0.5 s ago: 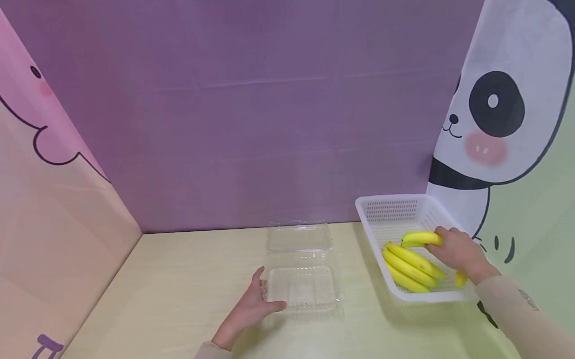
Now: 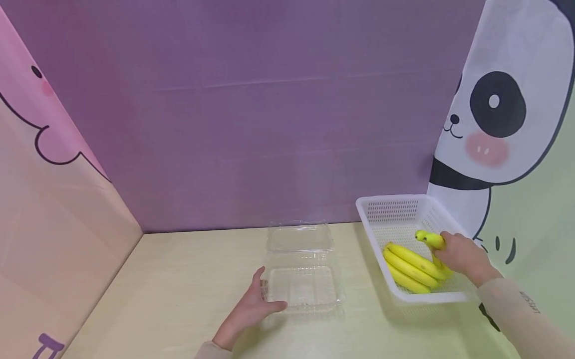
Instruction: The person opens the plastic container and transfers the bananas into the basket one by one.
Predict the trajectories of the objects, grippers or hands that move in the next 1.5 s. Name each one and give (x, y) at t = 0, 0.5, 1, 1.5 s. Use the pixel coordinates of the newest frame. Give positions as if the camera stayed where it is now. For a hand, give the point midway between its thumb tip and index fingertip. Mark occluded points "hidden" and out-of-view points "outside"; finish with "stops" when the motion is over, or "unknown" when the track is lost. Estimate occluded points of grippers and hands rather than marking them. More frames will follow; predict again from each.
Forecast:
yellow banana: (435, 241) (429, 250) (422, 253) (422, 253)
right hand: (427, 247) (426, 253) (421, 246) (406, 246)

